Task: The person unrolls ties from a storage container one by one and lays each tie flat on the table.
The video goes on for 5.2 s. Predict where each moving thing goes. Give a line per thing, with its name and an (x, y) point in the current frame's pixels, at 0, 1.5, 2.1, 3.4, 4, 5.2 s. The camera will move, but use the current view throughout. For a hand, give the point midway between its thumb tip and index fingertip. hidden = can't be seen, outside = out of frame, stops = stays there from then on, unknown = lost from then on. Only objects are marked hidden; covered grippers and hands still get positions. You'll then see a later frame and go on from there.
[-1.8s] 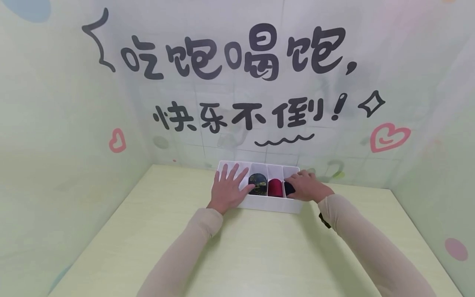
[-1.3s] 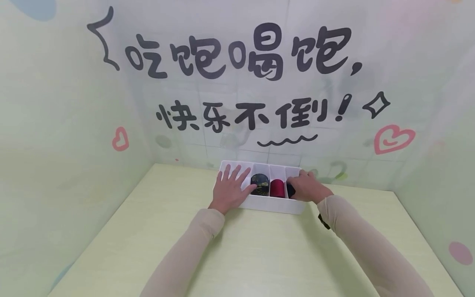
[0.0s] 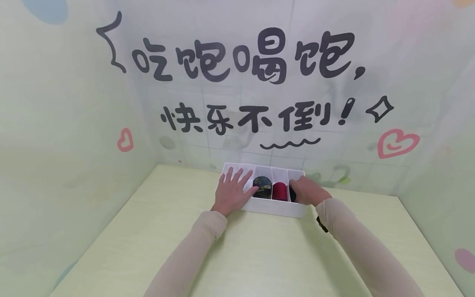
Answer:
navy blue tie: (293, 193) (297, 189) (297, 185) (287, 203) (280, 217) (271, 229)
right hand: (288, 195) (289, 189) (288, 183) (279, 199) (272, 213) (265, 226)

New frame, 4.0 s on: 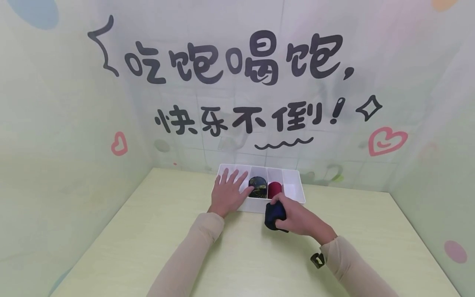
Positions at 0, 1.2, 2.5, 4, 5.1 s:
navy blue tie: (275, 216) (267, 228) (271, 229) (273, 230) (278, 232)
left hand: (243, 180) (243, 180) (244, 201) (255, 225) (255, 233)
right hand: (267, 212) (261, 225) (267, 228) (263, 220) (273, 224)

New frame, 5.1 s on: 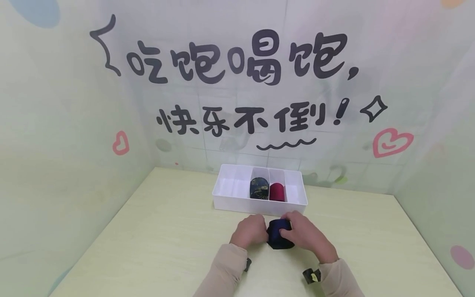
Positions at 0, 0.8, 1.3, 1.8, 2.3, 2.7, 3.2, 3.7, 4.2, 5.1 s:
navy blue tie: (279, 233) (278, 233) (276, 235) (273, 235) (270, 235) (268, 234) stops
left hand: (256, 235) (261, 231) (259, 231) (254, 227) (249, 226) (245, 225) (240, 224) (236, 224) (234, 223) (232, 223)
right hand: (274, 226) (270, 230) (267, 232) (270, 231) (267, 228) (271, 230) (270, 231) (273, 230) (273, 231) (283, 233)

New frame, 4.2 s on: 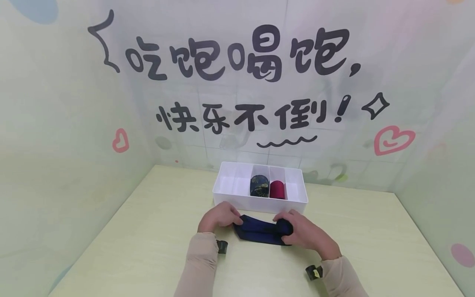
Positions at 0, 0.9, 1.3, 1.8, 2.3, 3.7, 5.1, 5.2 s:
left hand: (234, 221) (232, 221) (230, 220) (229, 220) (229, 220) (223, 218) (219, 217) (218, 217)
right hand: (273, 229) (283, 232) (285, 231) (282, 228) (290, 227) (294, 225) stops

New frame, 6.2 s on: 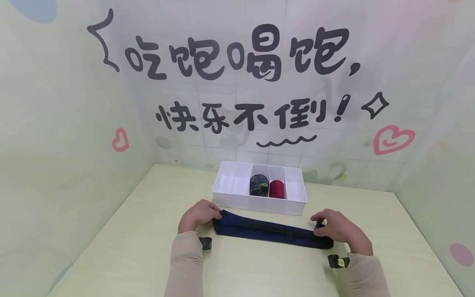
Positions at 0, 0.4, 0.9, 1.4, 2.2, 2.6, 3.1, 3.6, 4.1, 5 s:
left hand: (214, 216) (215, 217) (216, 218) (213, 215) (207, 211) (207, 212) (202, 200) (216, 179) (231, 183) (230, 182)
right hand: (306, 227) (312, 228) (319, 230) (337, 230) (336, 229) (336, 230) (336, 225) (323, 210) (302, 198) (272, 186)

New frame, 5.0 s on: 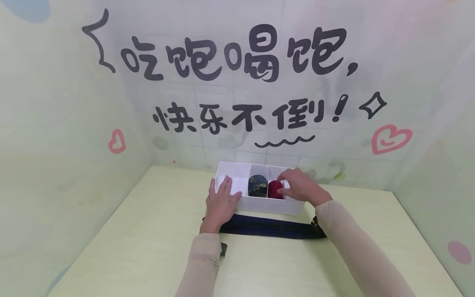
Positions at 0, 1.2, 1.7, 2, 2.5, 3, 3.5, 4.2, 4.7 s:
red tie: (275, 190) (272, 189) (274, 188) (274, 186) (275, 180) (275, 182) (275, 194) (273, 213) (264, 229)
right hand: (271, 187) (265, 192) (267, 188) (266, 185) (268, 179) (269, 179) (268, 191) (268, 209) (260, 226)

